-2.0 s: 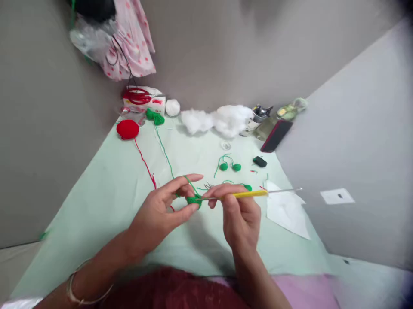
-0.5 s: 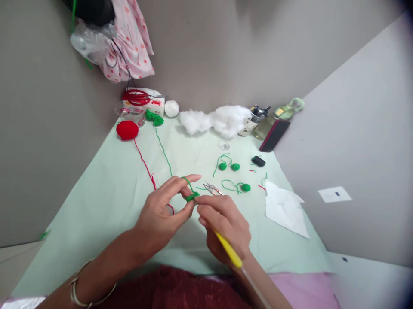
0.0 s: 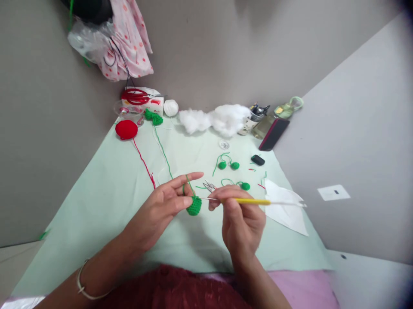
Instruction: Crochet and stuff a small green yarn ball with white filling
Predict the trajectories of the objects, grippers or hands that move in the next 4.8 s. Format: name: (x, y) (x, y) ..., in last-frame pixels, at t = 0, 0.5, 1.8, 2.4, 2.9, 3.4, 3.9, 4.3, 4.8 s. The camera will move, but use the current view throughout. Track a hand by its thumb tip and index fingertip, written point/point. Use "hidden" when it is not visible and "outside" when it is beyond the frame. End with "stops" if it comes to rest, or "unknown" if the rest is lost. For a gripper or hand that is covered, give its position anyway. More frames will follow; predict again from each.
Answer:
yellow-handled crochet hook: (252, 202) (240, 188) (213, 244) (215, 236) (237, 188) (245, 194) (244, 211) (224, 247) (243, 214)
small green crochet piece with working yarn: (194, 206) (194, 205) (194, 199) (193, 205) (198, 203) (194, 202) (192, 198) (191, 195) (191, 201)
right hand: (227, 197)/(216, 198) (227, 187)/(217, 192) (201, 211)/(188, 206) (203, 205)/(193, 199) (219, 187)/(212, 189) (223, 194)/(212, 197) (214, 204)/(203, 206) (201, 213)/(187, 210) (219, 203)/(207, 197)

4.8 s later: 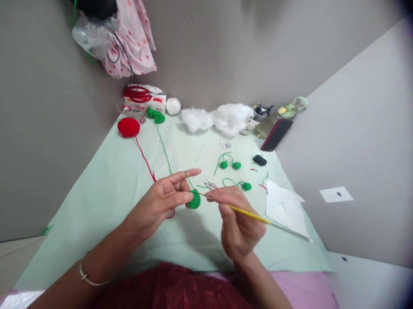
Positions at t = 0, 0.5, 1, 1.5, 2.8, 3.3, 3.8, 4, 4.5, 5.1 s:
yellow-handled crochet hook: (247, 214) (242, 192) (242, 195) (244, 191) (243, 190) (237, 187) (247, 204) (233, 241) (251, 205) (239, 190)
small green crochet piece with working yarn: (194, 200) (193, 204) (200, 204) (193, 201) (188, 196) (195, 204) (192, 201) (190, 198) (190, 205) (188, 209)
left hand: (198, 194)/(201, 172) (199, 198)/(204, 172) (201, 198)/(205, 178) (199, 201)/(202, 177) (193, 187)/(201, 176) (197, 200)/(200, 178) (195, 199)/(200, 179) (193, 199)/(200, 178) (195, 197)/(201, 176) (195, 203)/(209, 182)
right hand: (222, 203)/(210, 197) (225, 190)/(215, 193) (221, 193)/(212, 193) (225, 191)/(214, 195) (227, 188)/(214, 188) (225, 186)/(215, 191) (221, 200)/(208, 201) (207, 211)/(193, 206) (227, 199)/(215, 198) (229, 187)/(220, 195)

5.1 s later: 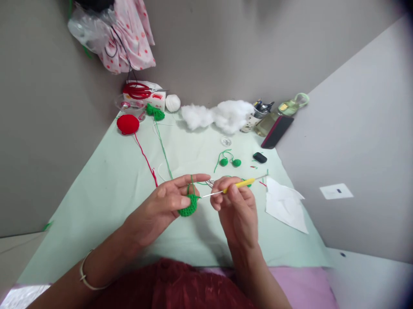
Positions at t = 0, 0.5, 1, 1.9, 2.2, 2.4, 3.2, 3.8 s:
yellow-handled crochet hook: (239, 185) (235, 184) (248, 201) (238, 191) (246, 190) (238, 186) (234, 186) (242, 184)
small green crochet piece with working yarn: (188, 205) (198, 205) (192, 200) (197, 202) (189, 198) (197, 201) (199, 202) (192, 200)
left hand: (195, 199)/(209, 178) (199, 200)/(203, 178) (193, 199)/(199, 177) (201, 195)/(202, 170) (194, 191)/(195, 167) (200, 195)/(200, 171) (198, 199)/(203, 173) (198, 198)/(201, 176)
right hand: (229, 183)/(220, 191) (226, 183)/(217, 188) (222, 199)/(211, 199) (218, 189)/(209, 188) (227, 187)/(218, 189) (223, 185)/(212, 188) (217, 185)/(208, 185) (227, 186)/(215, 190)

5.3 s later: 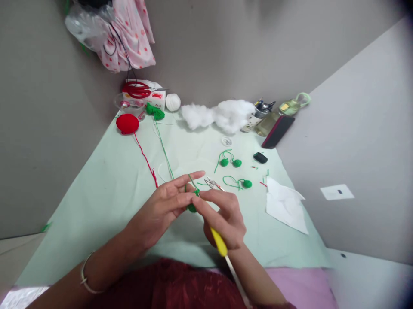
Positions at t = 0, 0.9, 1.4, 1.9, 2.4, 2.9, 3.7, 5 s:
yellow-handled crochet hook: (218, 240) (230, 222) (238, 191) (236, 182) (250, 217) (244, 220) (251, 198) (238, 226)
small green crochet piece with working yarn: (193, 204) (198, 203) (196, 203) (192, 202) (190, 198) (188, 197) (188, 198) (190, 195)
left hand: (197, 190)/(201, 172) (203, 192)/(203, 169) (199, 194)/(207, 177) (195, 198)/(202, 175) (193, 198)/(200, 175) (188, 198)/(200, 181) (192, 187)/(197, 168) (192, 193)/(195, 168)
right hand: (204, 206)/(193, 202) (206, 196)/(199, 191) (222, 190)/(212, 189) (224, 182)/(213, 188) (220, 206)/(209, 204) (216, 208)/(204, 204) (229, 193)/(219, 193) (211, 209)/(197, 203)

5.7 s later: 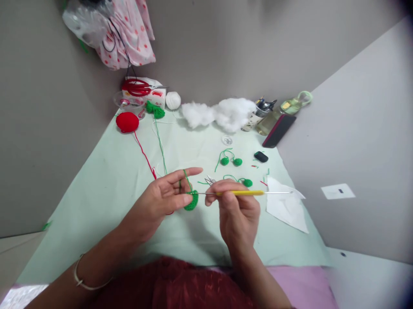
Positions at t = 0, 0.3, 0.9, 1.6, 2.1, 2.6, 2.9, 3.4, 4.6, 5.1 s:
yellow-handled crochet hook: (243, 193) (218, 226) (233, 186) (240, 183) (248, 192) (248, 198) (229, 251) (212, 247) (235, 196) (238, 187)
small green crochet piece with working yarn: (192, 201) (195, 206) (193, 205) (192, 202) (190, 198) (190, 197) (188, 194) (190, 187) (199, 197) (196, 201)
left hand: (195, 194)/(200, 171) (201, 192)/(203, 171) (200, 200)/(204, 176) (197, 200)/(204, 174) (190, 200)/(203, 176) (189, 198)/(202, 176) (189, 194)/(203, 176) (194, 187)/(198, 165) (202, 193)/(200, 161) (199, 194)/(210, 176)
right hand: (223, 191)/(212, 191) (205, 198)/(196, 193) (218, 187)/(208, 188) (227, 183)/(217, 188) (226, 193)/(214, 195) (221, 195)/(209, 198) (204, 208)/(190, 208) (196, 205)/(187, 206) (212, 190)/(202, 188) (227, 187)/(218, 189)

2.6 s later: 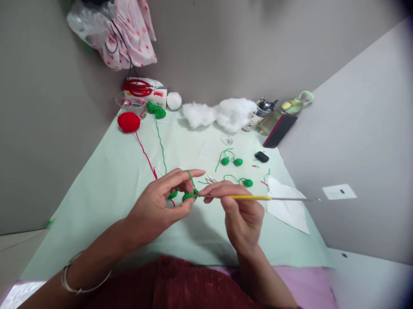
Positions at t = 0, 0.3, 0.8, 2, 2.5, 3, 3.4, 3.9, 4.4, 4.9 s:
yellow-handled crochet hook: (248, 197) (229, 250) (212, 247) (234, 196) (237, 187) (231, 179) (223, 174) (228, 183) (239, 171) (285, 158)
small green crochet piece with working yarn: (190, 197) (189, 193) (191, 186) (200, 197) (196, 200) (209, 193) (203, 184) (202, 188) (208, 200) (228, 234)
left hand: (189, 198)/(203, 176) (190, 193)/(204, 176) (194, 186)/(199, 164) (203, 193)/(200, 161) (200, 193)/(210, 176) (210, 191)/(210, 160) (206, 186)/(206, 158) (205, 183)/(201, 160) (217, 200)/(216, 196) (255, 227)/(229, 236)
right hand: (222, 195)/(210, 197) (205, 208)/(191, 207) (196, 205)/(188, 205) (212, 190)/(203, 187) (228, 187)/(218, 188) (220, 177)/(213, 178) (219, 169)/(214, 175) (210, 175)/(204, 174) (236, 164)/(228, 164) (291, 158)/(274, 159)

